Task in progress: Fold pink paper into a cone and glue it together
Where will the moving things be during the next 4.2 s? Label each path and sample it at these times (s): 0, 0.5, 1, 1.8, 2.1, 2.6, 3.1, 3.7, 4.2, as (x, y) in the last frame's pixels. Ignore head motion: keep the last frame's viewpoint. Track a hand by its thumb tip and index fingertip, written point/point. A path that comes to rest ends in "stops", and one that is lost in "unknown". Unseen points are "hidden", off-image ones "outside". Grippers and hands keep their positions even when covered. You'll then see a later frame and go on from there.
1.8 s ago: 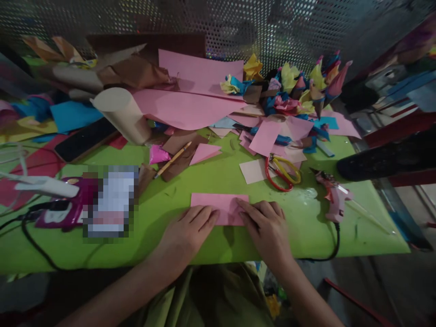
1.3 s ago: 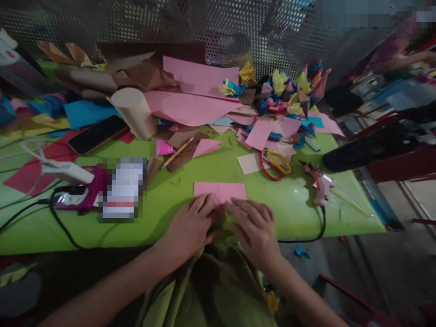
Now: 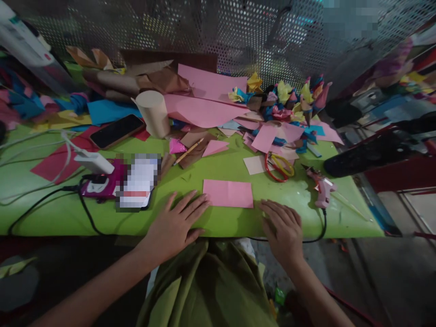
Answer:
square pink paper sheet: (228, 193) (225, 191) (223, 177) (230, 155) (231, 158) (231, 155) (233, 146) (230, 143) (234, 142)
left hand: (204, 227)/(212, 202) (201, 220)/(211, 194) (200, 161)/(199, 141) (220, 147)/(219, 147) (219, 151)/(221, 152) (220, 153)/(222, 154) (228, 158)/(229, 153) (225, 156)/(222, 158) (227, 156)/(227, 157)
right hand: (262, 217)/(256, 203) (237, 197)/(232, 177) (245, 175)/(238, 177) (254, 150)/(249, 146) (248, 155)/(239, 152) (243, 158)/(242, 155) (241, 151)/(248, 152) (246, 146)/(252, 130) (232, 153)/(235, 155)

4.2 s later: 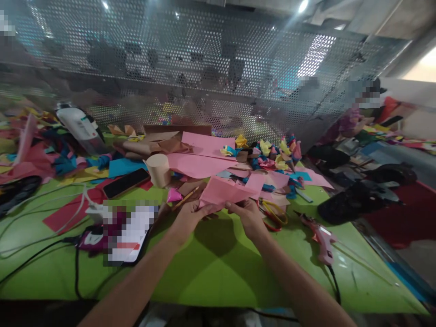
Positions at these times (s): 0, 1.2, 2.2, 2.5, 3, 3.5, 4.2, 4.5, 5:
square pink paper sheet: (224, 193) (223, 195) (216, 204) (225, 204) (220, 200) (221, 199) (224, 200) (225, 203) (227, 206)
left hand: (218, 206)/(220, 207) (218, 205)/(216, 204) (208, 200)/(205, 209) (203, 196)/(207, 198) (207, 203)/(206, 207) (207, 204)/(207, 208) (209, 206)/(211, 208) (210, 203)/(212, 209) (211, 204)/(214, 205)
right hand: (223, 204)/(227, 204) (228, 202)/(228, 196) (227, 210)/(216, 207) (234, 199)/(232, 197) (235, 197)/(237, 192) (233, 197)/(238, 196) (228, 203)/(227, 197) (223, 206)/(222, 202) (225, 204)/(223, 202)

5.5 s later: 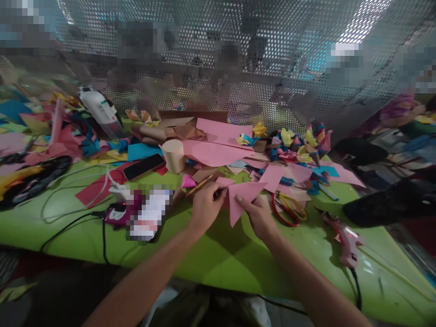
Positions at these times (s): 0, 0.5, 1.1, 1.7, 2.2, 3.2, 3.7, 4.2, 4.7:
square pink paper sheet: (240, 197) (241, 195) (250, 194) (254, 192) (254, 191) (254, 193) (254, 193) (253, 193) (249, 192)
left hand: (224, 190)/(227, 192) (227, 191)/(231, 186) (231, 194)/(237, 191) (237, 211)/(240, 187) (231, 204)/(238, 188) (228, 199)/(238, 186) (232, 199)/(239, 187) (234, 195)/(237, 186) (225, 191)/(231, 183)
right hand: (235, 196)/(233, 195) (232, 197)/(232, 192) (237, 192)/(235, 190) (244, 187)/(240, 187) (245, 186)/(241, 185) (235, 194)/(240, 200) (233, 195)/(238, 196) (233, 194)/(232, 191) (232, 197)/(233, 189)

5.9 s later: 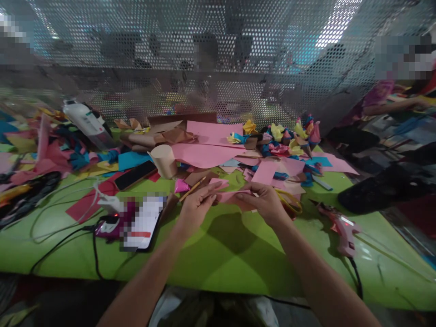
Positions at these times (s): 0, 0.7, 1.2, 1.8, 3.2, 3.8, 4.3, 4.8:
square pink paper sheet: (235, 198) (240, 212) (240, 213) (239, 215) (238, 226) (238, 231) (236, 216) (236, 217)
left hand: (218, 196)/(224, 184) (225, 201)/(227, 189) (222, 200)/(226, 195) (222, 202)/(224, 200) (221, 200)/(221, 207) (223, 200)/(222, 206) (219, 195)/(219, 197) (219, 197)/(220, 201)
right hand: (235, 195)/(237, 197) (231, 197)/(233, 199) (230, 198)/(234, 201) (230, 197)/(232, 200) (224, 201)/(228, 207) (224, 201)/(228, 208) (229, 198)/(232, 203) (227, 199)/(232, 206)

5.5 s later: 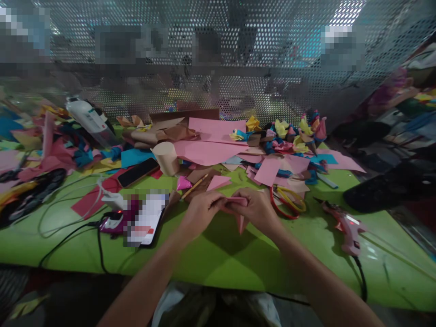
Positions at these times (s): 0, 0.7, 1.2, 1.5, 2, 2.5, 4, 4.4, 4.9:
square pink paper sheet: (238, 213) (238, 215) (236, 212) (235, 212) (234, 211) (230, 201) (234, 193) (238, 192) (240, 190)
left hand: (226, 201)/(230, 207) (223, 200)/(224, 207) (222, 199)/(224, 206) (221, 199)/(226, 202) (222, 198)/(227, 200) (221, 192)/(221, 196) (218, 194)/(227, 186) (220, 195)/(228, 189) (219, 197)/(232, 187)
right hand: (227, 202)/(232, 208) (232, 197)/(231, 201) (231, 198)/(232, 202) (230, 197)/(231, 200) (233, 195)/(231, 197) (246, 195)/(235, 184) (236, 193)/(233, 189) (236, 194)/(234, 192) (235, 194)/(230, 194)

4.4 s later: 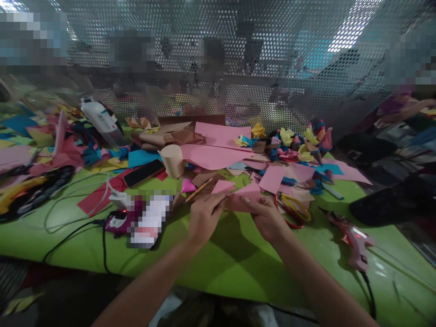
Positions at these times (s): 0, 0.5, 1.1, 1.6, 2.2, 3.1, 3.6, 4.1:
left hand: (225, 199)/(234, 193) (224, 202)/(238, 192) (230, 205)/(239, 195) (232, 206)/(240, 197) (225, 198)/(231, 189) (221, 213)/(227, 203) unknown
right hand: (242, 199)/(239, 197) (242, 200)/(235, 199) (241, 201)/(241, 200) (237, 204)/(239, 198) (249, 196)/(252, 183) (201, 228)/(193, 232) (174, 239)/(168, 244) (217, 205)/(211, 201)

